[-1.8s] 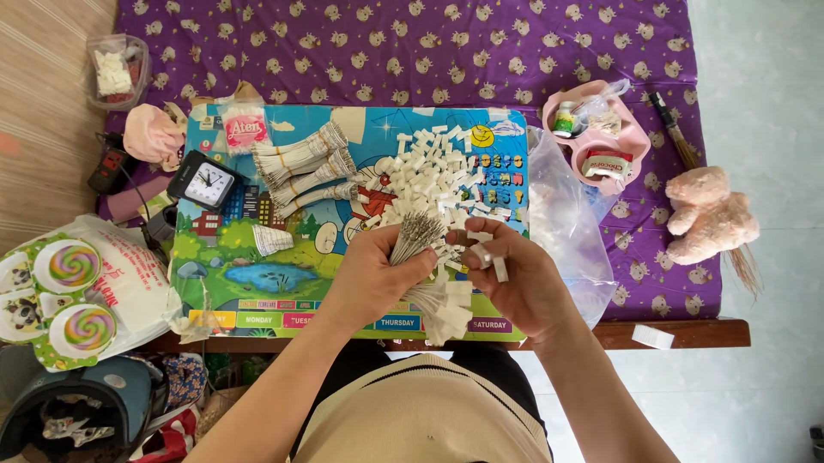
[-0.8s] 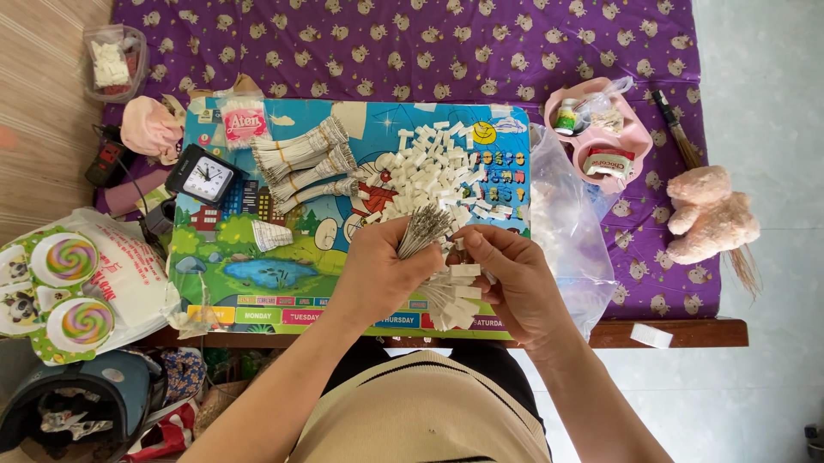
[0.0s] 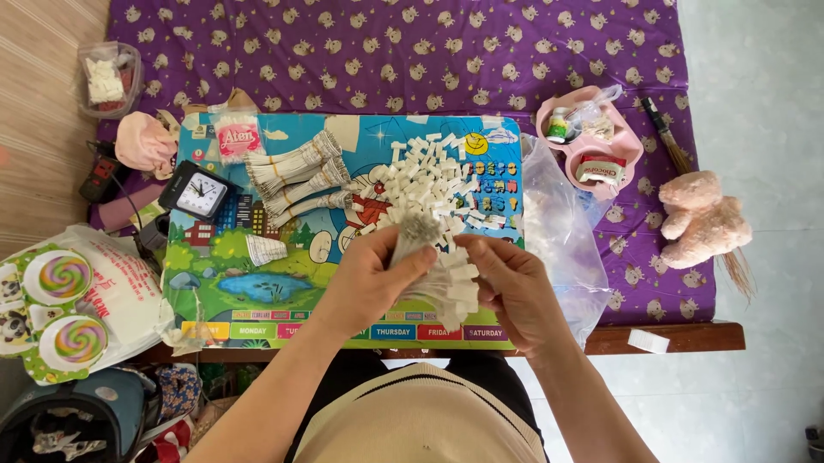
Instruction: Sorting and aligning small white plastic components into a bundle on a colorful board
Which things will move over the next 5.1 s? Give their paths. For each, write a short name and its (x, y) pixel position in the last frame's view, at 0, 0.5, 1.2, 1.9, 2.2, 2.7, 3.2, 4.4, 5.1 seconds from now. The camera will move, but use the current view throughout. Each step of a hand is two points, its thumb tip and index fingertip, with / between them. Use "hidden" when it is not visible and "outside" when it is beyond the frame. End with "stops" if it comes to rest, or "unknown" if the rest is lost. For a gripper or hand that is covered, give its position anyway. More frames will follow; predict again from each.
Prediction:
bundle of white wires with connectors: (420, 260) (426, 273) (421, 276) (429, 276) (425, 271) (424, 270) (424, 272) (420, 279) (425, 291)
left hand: (438, 249)/(439, 256) (444, 274)/(448, 265) (443, 273)/(444, 277) (454, 263)/(452, 273) (448, 254)/(448, 269) (447, 257)/(447, 272) (448, 258)/(451, 269) (438, 280)/(442, 268) (441, 300)/(441, 290)
right hand: (479, 243)/(460, 242) (460, 255)/(450, 251) (486, 252)/(466, 236) (456, 241)/(448, 251) (451, 243)/(440, 256) (455, 242)/(446, 255) (459, 242)/(444, 252) (463, 276)/(453, 273) (487, 282)/(467, 239)

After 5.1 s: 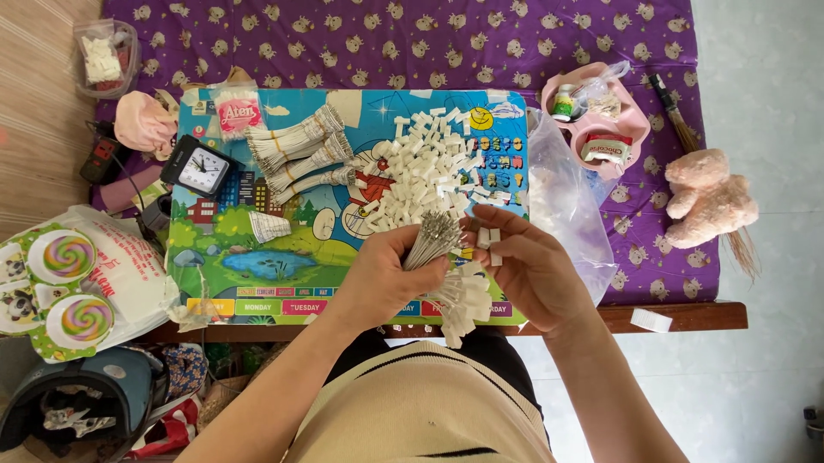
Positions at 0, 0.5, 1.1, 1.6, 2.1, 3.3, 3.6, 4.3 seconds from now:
bundle of white wires with connectors: (431, 260) (422, 248) (424, 256) (449, 271) (479, 270) (431, 275) (427, 277) (436, 273)
handful of white plastic connectors: (489, 243) (469, 236) (476, 252) (487, 266) hidden hidden hidden (483, 257)
left hand: (447, 268)/(447, 259) (436, 249)/(440, 248) (438, 253)/(434, 262) (462, 276)/(455, 278) (503, 269)/(503, 269) (447, 286)/(445, 271) (447, 281)/(445, 277) (452, 279)/(452, 276)
right hand: (494, 252)/(473, 210) (477, 235)/(466, 212) (482, 240)/(467, 238) (491, 249)/(481, 248) (516, 244)/(512, 237) (472, 259)/(457, 244) (465, 271)/(457, 267) (491, 264)/(476, 234)

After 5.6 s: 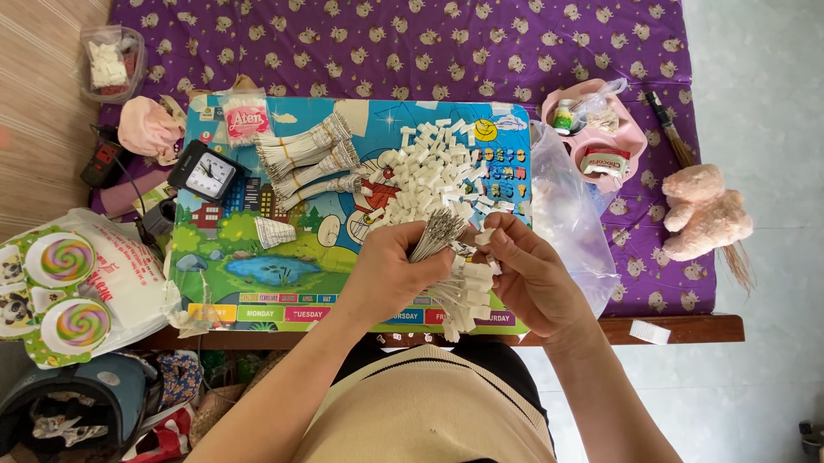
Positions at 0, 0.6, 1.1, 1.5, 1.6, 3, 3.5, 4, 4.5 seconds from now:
bundle of white wires with connectors: (438, 255) (437, 255) (433, 257) (436, 257) (434, 258) (439, 266) (436, 268) (347, 221) (356, 227)
left hand: (452, 260)/(453, 256) (451, 259)/(454, 255) (454, 246)/(459, 242) (452, 264)/(454, 255) (446, 266)/(451, 256) (445, 267)/(446, 282) (458, 266)/(448, 281) (358, 209)/(357, 224) (366, 219)/(365, 229)
right hand: (499, 234)/(485, 222) (477, 247)/(467, 237) (476, 250)/(468, 232) (486, 245)/(476, 212) (484, 245)/(479, 221) (475, 248)/(465, 240) (456, 257)/(453, 252) (456, 233)/(495, 204) (430, 241)/(431, 236)

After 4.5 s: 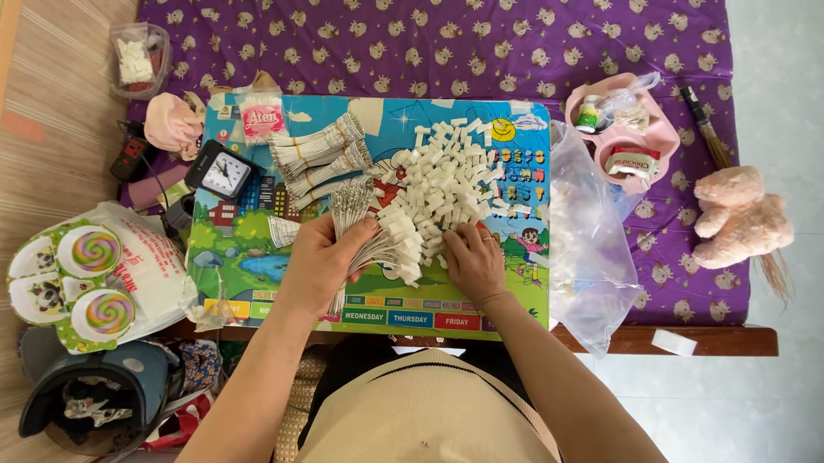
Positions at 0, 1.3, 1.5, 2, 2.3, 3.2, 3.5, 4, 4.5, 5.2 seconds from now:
bundle of white wires with connectors: (363, 231) (420, 244) (425, 247) (428, 248) (433, 250) (425, 258) stops
left hand: (374, 224)/(373, 234) (437, 238)/(434, 237) (437, 235)/(441, 234) (442, 239)/(436, 243) (450, 234)/(447, 240) (446, 247)/(444, 244) (436, 248)/(430, 248) (436, 253)/(436, 251) (439, 244)/(441, 248) (438, 245)/(439, 249)
right hand: (442, 243)/(444, 238) (470, 210)/(455, 203) (471, 202)/(462, 205) (471, 203)/(468, 218) (464, 205)/(464, 222) (487, 214)/(470, 205) (480, 234)/(466, 209) (471, 238)/(459, 223) (465, 238)/(455, 224) (480, 233)/(466, 216)

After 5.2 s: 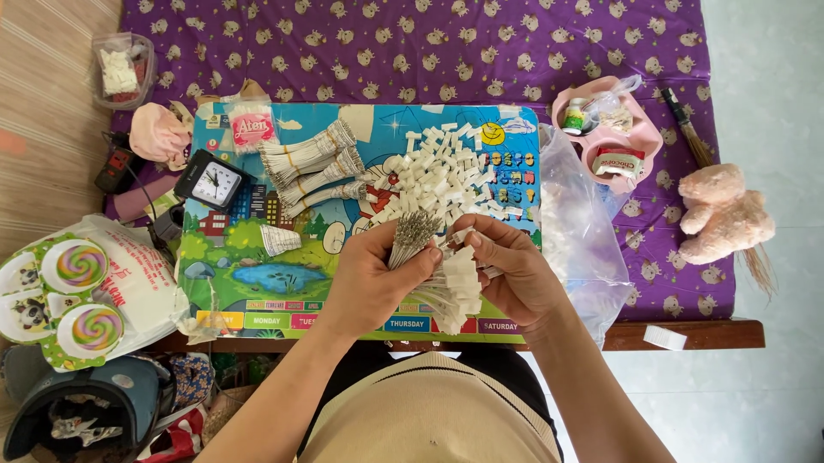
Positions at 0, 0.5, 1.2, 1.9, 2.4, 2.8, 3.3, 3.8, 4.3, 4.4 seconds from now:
handful of white plastic connectors: (476, 253) (477, 244) (491, 257) (485, 261) (488, 262) (490, 263) stops
left hand: (432, 252)/(434, 256) (433, 252)/(439, 255) (441, 246)/(439, 251) (435, 263)/(440, 255) (438, 259)/(447, 255) (439, 224)/(442, 230) (429, 255)/(428, 259) (430, 264)/(430, 274) stops
right hand: (474, 238)/(459, 222) (461, 248)/(453, 231) (491, 237)/(463, 209) (479, 216)/(458, 238) (457, 227)/(444, 243) (468, 217)/(448, 238) (470, 238)/(450, 233) (475, 243)/(457, 242) stops

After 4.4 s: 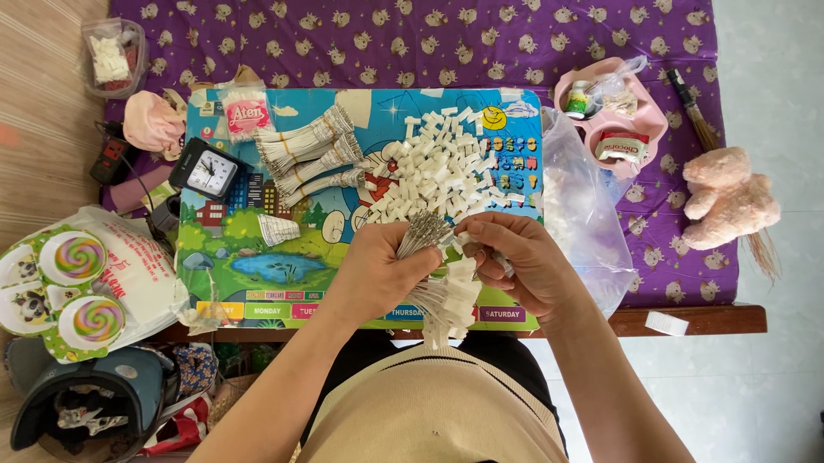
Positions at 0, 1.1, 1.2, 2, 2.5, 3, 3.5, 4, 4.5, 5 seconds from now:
handful of white plastic connectors: (493, 257) (489, 252) (491, 257) (494, 254) (482, 248) (496, 250) (509, 252) (482, 234) (495, 242) (502, 251)
left hand: (431, 252)/(429, 270) (436, 250)/(436, 252) (436, 253)/(436, 253) (438, 264)/(435, 280) (438, 260)/(438, 276) (444, 250)/(441, 265) (440, 240)/(439, 243) (439, 245)/(441, 249) (445, 254)/(442, 259) (445, 260)/(445, 260)
right hand: (475, 228)/(459, 227) (475, 240)/(460, 221) (469, 240)/(456, 230) (483, 234)/(479, 229) (485, 231)/(469, 219) (465, 229)/(455, 220) (503, 214)/(485, 210) (485, 242)/(467, 211) (485, 248)/(476, 227) (467, 257)/(464, 244)

